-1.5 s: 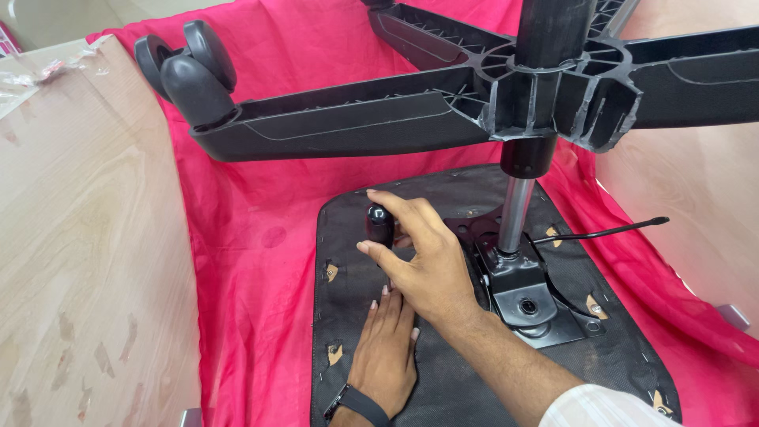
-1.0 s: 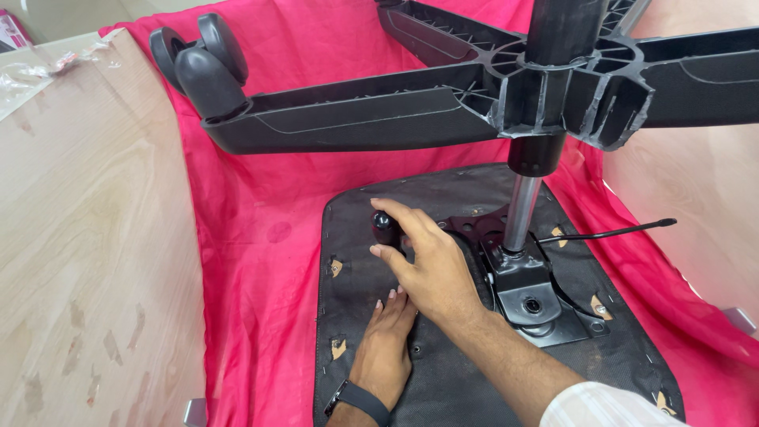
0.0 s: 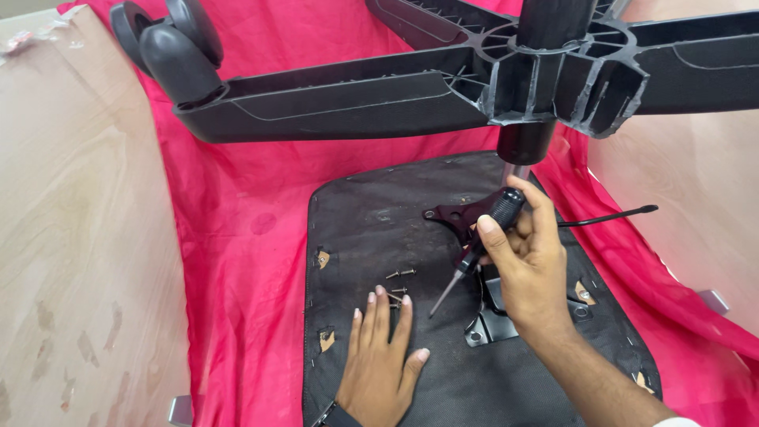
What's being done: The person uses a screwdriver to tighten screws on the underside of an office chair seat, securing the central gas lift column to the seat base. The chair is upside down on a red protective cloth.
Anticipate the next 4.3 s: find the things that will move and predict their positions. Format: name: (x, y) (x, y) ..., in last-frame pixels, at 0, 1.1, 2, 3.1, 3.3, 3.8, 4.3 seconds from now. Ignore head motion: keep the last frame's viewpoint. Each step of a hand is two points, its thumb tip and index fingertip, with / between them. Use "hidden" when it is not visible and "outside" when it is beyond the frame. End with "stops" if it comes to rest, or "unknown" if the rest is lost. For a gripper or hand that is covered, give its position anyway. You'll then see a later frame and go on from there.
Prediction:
black-handled screwdriver: (483, 241) (597, 182) (602, 199) (615, 191) (607, 192) (604, 194) (594, 191)
left hand: (427, 350)/(403, 299) (519, 418)/(518, 362) (534, 207)/(514, 170) (493, 269)/(449, 220) (502, 319)/(469, 261) (502, 325)/(477, 269) (503, 327)/(480, 271)
right hand: (485, 222)/(510, 180) (599, 161)/(644, 157) (613, 178)/(646, 180) (608, 178)/(652, 166) (599, 181)/(637, 166) (593, 185)/(628, 173) (585, 195)/(616, 177)

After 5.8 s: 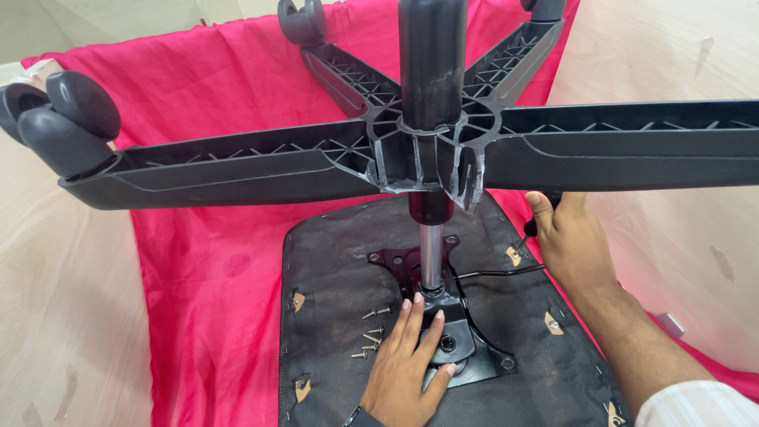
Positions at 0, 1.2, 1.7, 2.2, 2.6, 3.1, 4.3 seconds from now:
left hand: (451, 369)/(440, 315) (437, 352)/(404, 301) stops
right hand: (528, 189)/(558, 173) (523, 199)/(555, 211) (510, 201)/(545, 204) (526, 198)/(550, 193) (521, 217)/(544, 194) (514, 205)/(540, 181) (528, 203)/(553, 177)

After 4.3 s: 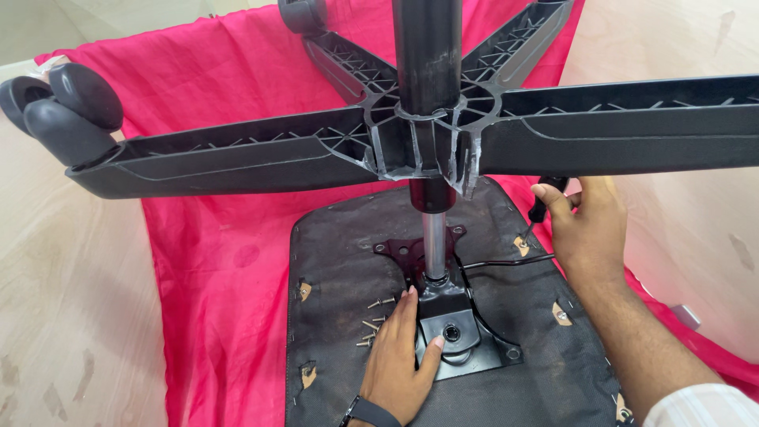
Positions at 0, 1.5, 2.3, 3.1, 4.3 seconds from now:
right hand: (534, 190)/(560, 162) (525, 182)/(549, 173) (551, 186)/(552, 160) (531, 193)/(542, 170) (537, 197)/(549, 169)

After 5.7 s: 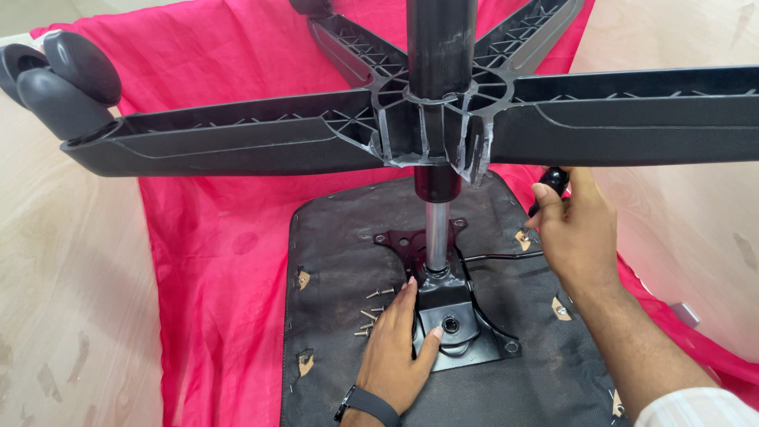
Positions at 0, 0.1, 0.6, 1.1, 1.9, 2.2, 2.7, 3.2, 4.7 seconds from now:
right hand: (536, 190)/(550, 165) (536, 187)/(544, 164) (525, 194)/(540, 172) (519, 189)/(539, 175) (539, 189)/(580, 168) (552, 181)/(564, 159) (540, 181)/(562, 162) (541, 178)/(560, 159) (548, 180)/(559, 155)

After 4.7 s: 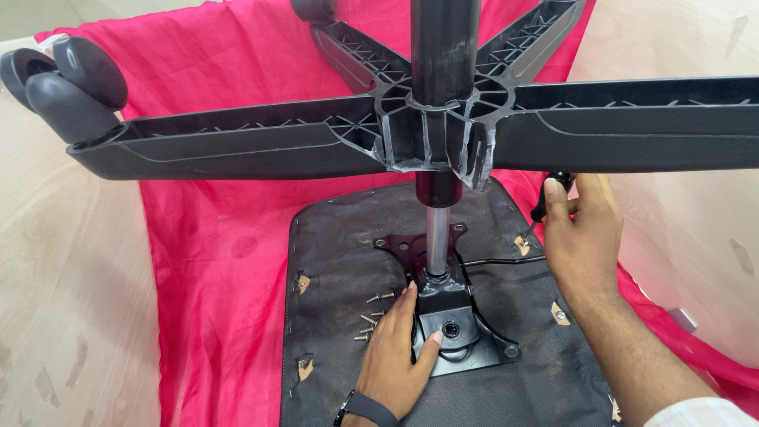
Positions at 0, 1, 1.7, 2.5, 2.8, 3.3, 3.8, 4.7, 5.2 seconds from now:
black-handled screwdriver: (542, 208) (540, 209) (541, 207) (538, 208) (540, 209) (541, 209) (543, 206) (526, 204) (533, 207)
right hand: (546, 186)/(556, 161) (534, 189)/(547, 171) (546, 190)/(564, 172) (538, 176)/(553, 150) (531, 187)/(560, 167) (521, 187)/(546, 165) (556, 186)/(561, 157) (522, 199)/(528, 176) (523, 187)/(536, 168)

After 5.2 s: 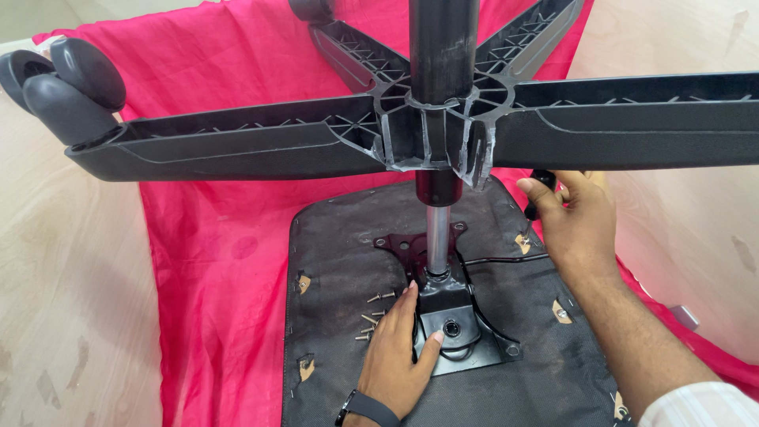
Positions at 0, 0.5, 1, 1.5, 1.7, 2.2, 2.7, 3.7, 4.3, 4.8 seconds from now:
right hand: (523, 185)/(536, 166) (526, 182)/(542, 168) (537, 176)/(558, 155) (547, 179)/(537, 163) (519, 182)/(554, 168) (560, 179)/(557, 154) (559, 184)/(583, 156) (554, 172)/(569, 155) (536, 176)/(559, 156) (533, 184)/(549, 170)

